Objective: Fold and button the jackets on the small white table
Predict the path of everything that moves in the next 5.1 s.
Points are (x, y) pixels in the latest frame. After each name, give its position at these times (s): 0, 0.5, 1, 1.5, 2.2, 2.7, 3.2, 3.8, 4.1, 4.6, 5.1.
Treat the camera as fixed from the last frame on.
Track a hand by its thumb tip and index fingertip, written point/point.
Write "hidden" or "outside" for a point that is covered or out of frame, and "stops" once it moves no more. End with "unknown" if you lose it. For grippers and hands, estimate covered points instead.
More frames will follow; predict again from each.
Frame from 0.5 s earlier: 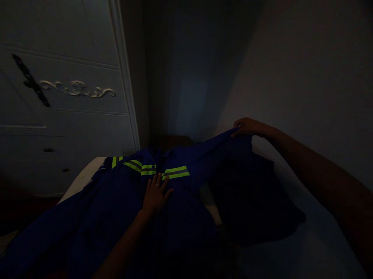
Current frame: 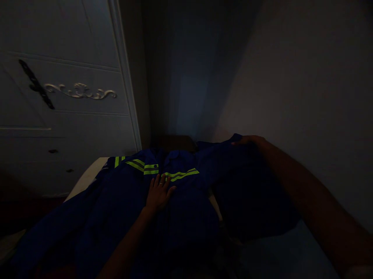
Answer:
blue work jacket with neon reflective stripes: (157, 204) (157, 204) (159, 211) (155, 217) (151, 217) (154, 203) (160, 198) (160, 200) (160, 204) stops
left hand: (174, 188)/(170, 178) (173, 187)/(170, 178) (167, 182)/(167, 177) (73, 213)/(70, 206) (41, 158)/(34, 159) (121, 176)/(123, 166) (116, 166)/(120, 161) (140, 187)/(140, 173) (136, 184)/(137, 176) (135, 182)/(135, 176) (134, 181)/(135, 176)

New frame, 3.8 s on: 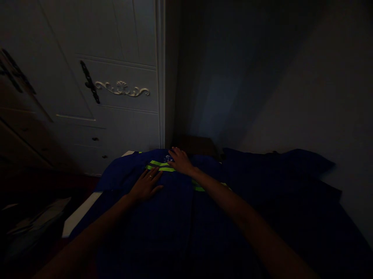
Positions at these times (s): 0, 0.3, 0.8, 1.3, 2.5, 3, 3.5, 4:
blue work jacket with neon reflective stripes: (181, 205) (179, 209) (179, 210) (179, 210) (182, 220) (183, 227) (185, 241) (189, 262)
left hand: (162, 187)/(163, 172) (159, 183)/(160, 174) (158, 181)/(158, 174) (158, 180)/(158, 174) (182, 244)/(181, 226) (184, 217)/(181, 203) (183, 210)/(181, 200) (182, 214)/(181, 202)
right hand: (170, 162)/(171, 152) (170, 163)/(171, 159) (174, 162)/(172, 162) (174, 162)/(172, 162) outside/(226, 261) (219, 273)/outside unknown

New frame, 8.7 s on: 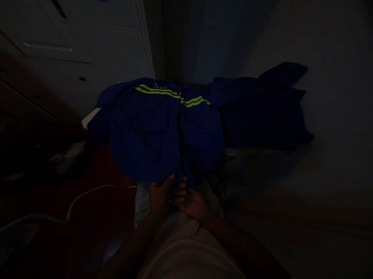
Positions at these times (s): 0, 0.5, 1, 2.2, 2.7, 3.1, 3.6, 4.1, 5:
left hand: (174, 175)/(172, 180) (176, 171)/(173, 177) (176, 168)/(172, 175) (177, 167)/(175, 169) (175, 169)/(175, 183) (176, 171)/(177, 180) (173, 169)/(177, 172) (177, 157)/(179, 160) (175, 146)/(182, 142)
right hand: (186, 188)/(183, 180) (182, 176)/(182, 175) (178, 171)/(176, 188) (183, 170)/(180, 166) (181, 170)/(177, 165) (183, 164)/(178, 164) (181, 164)/(178, 162) (182, 160)/(178, 155) (183, 144)/(180, 138)

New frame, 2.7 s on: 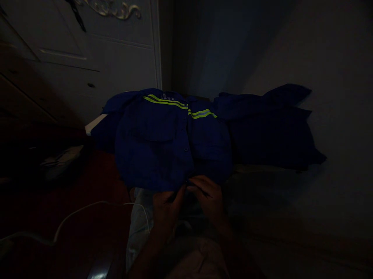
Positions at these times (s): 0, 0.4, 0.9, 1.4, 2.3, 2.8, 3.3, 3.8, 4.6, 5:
left hand: (184, 186)/(183, 202) (185, 188)/(185, 199) (183, 186)/(187, 190) (187, 173)/(188, 176) (185, 160)/(192, 155) (186, 160)/(190, 158) (188, 159)/(190, 158) (188, 161)/(191, 158) (183, 163)/(189, 162) (187, 166)/(188, 166)
right hand: (190, 187)/(186, 181) (192, 180)/(188, 180) (192, 180)/(189, 179) (192, 176)/(189, 171) (194, 158)/(190, 151) (193, 159)/(192, 156) (193, 162)/(190, 159) (196, 162)/(189, 159) (192, 163)/(187, 163) (192, 165)/(188, 166)

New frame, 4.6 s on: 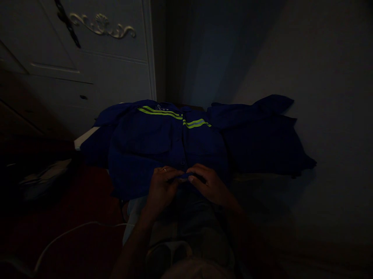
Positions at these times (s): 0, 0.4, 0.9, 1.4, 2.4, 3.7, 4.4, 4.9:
left hand: (180, 176)/(186, 175) (185, 180)/(185, 180) (183, 176)/(184, 177) (182, 176)/(184, 175) (186, 182)/(191, 184) (185, 175)/(187, 173) (182, 172)/(184, 170) (161, 197)/(174, 198)
right hand: (189, 176)/(184, 176) (190, 179)/(185, 179) (189, 178)/(184, 176) (190, 176)/(187, 175) (196, 166)/(193, 169) (189, 178)/(186, 175) (187, 178)/(186, 168) (188, 204)/(189, 188)

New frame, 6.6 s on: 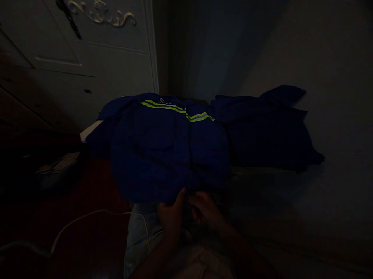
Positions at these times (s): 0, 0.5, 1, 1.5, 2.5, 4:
left hand: (184, 188)/(179, 190) (183, 181)/(185, 192) (190, 184)/(188, 190) (190, 188)/(190, 191) (184, 179)/(184, 180) (187, 169)/(184, 168)
right hand: (187, 192)/(188, 205) (193, 191)/(192, 179) (200, 183)/(199, 178) (195, 180)/(190, 176) (188, 190)/(184, 172) (193, 168)/(185, 162)

